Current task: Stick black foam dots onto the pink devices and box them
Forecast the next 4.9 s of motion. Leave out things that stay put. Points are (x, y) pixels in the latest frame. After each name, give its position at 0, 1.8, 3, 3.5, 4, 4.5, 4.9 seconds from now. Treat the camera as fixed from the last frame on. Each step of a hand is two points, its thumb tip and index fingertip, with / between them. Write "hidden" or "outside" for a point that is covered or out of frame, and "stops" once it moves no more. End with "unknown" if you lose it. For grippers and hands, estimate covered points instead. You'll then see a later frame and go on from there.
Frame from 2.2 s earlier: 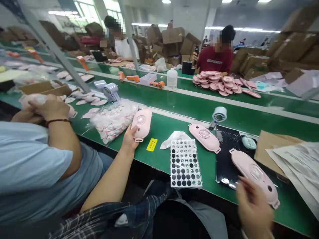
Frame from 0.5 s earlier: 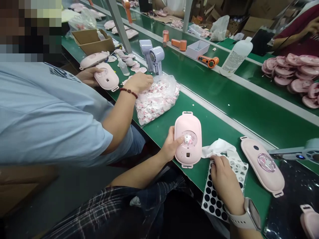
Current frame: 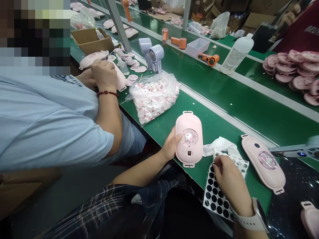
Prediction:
pink oval device: (189, 139) hidden hidden (191, 141) (198, 152) (214, 149) (212, 149)
pink oval device: (116, 76) (116, 76) (116, 76) (116, 76) (116, 76) (175, 115) (181, 114)
black foam dot: (214, 163) (195, 153) (194, 154) (190, 158) (195, 169) (216, 161) (214, 162)
right hand: (216, 164)/(215, 164) (197, 152)/(204, 146) (196, 153)/(204, 142) (191, 156)/(201, 140) (201, 154)/(202, 147) (218, 148)/(216, 141) (220, 147)/(215, 140)

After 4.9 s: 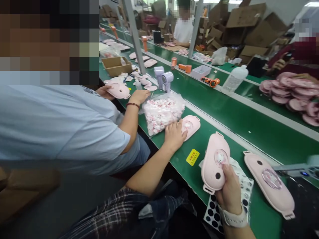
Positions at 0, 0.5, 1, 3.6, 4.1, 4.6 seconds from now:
pink oval device: (216, 163) (225, 154) (248, 159) hidden hidden hidden
pink oval device: (187, 127) (188, 134) (199, 143) hidden hidden (230, 170)
black foam dot: (218, 176) (215, 166) (230, 175) hidden outside outside
left hand: (186, 131)/(180, 119) (186, 138)/(184, 131) (197, 143)/(195, 136) unknown
right hand: (223, 161)/(218, 155) (232, 162)/(232, 151) (249, 173)/(250, 160) unknown

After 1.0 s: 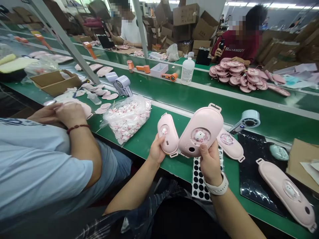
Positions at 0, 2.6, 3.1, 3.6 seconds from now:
pink oval device: (201, 131) hidden outside outside
pink oval device: (168, 134) hidden hidden (198, 145)
black foam dot: (192, 149) hidden outside outside

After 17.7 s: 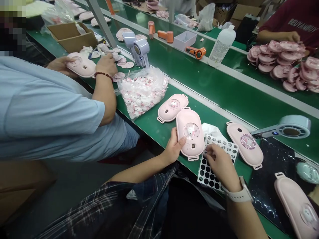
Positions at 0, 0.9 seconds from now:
black foam dot: (205, 153) (195, 149)
right hand: (207, 154)/(207, 153) (197, 148)/(204, 148)

